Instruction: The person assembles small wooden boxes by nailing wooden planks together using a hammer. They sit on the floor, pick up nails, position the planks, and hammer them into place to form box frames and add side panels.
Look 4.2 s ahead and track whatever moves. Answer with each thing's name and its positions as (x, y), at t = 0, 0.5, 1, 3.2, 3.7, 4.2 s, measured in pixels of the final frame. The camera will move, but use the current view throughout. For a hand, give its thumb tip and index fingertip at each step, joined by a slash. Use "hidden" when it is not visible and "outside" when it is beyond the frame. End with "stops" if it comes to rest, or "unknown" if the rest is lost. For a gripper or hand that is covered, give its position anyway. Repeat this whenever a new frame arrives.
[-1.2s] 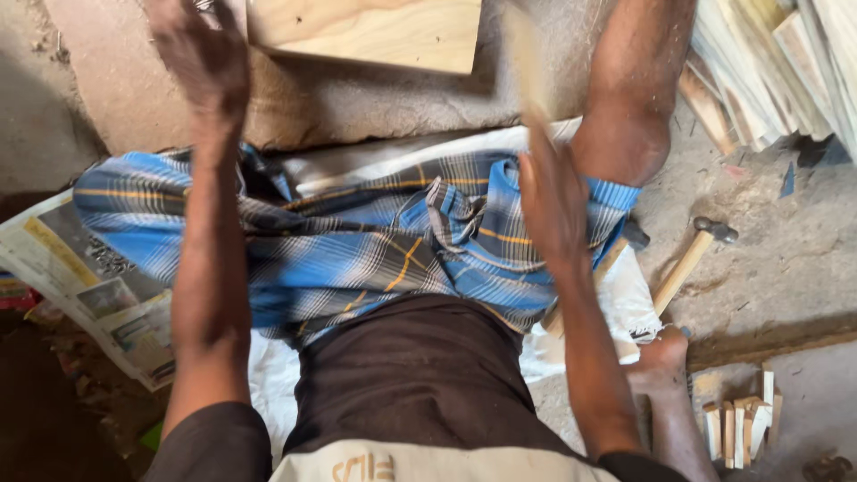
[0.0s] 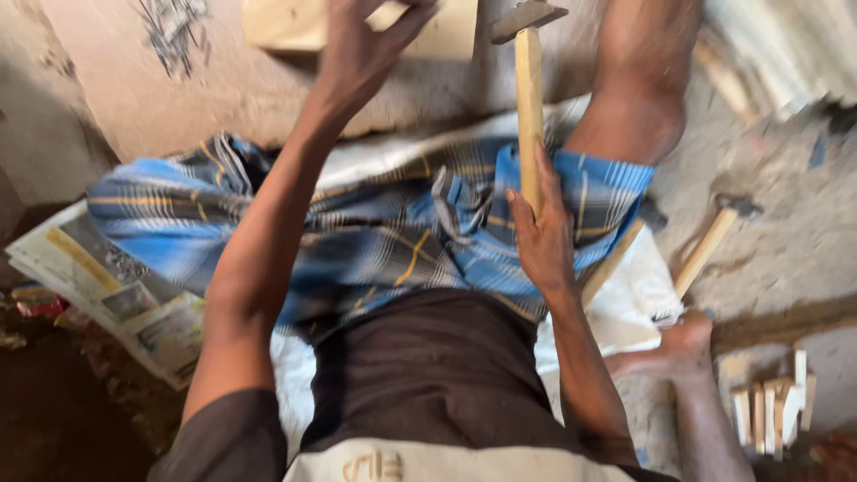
wooden-handled hammer: (530, 100) (524, 109) (530, 78) (511, 172) (683, 101) (501, 174)
small wooden box: (382, 24) (382, 24) (382, 24) outside outside outside
right hand: (513, 192)/(542, 144) (503, 180)/(537, 127) (523, 162)/(550, 109) (492, 248)/(526, 197) (595, 151)/(670, 127) (485, 202)/(520, 151)

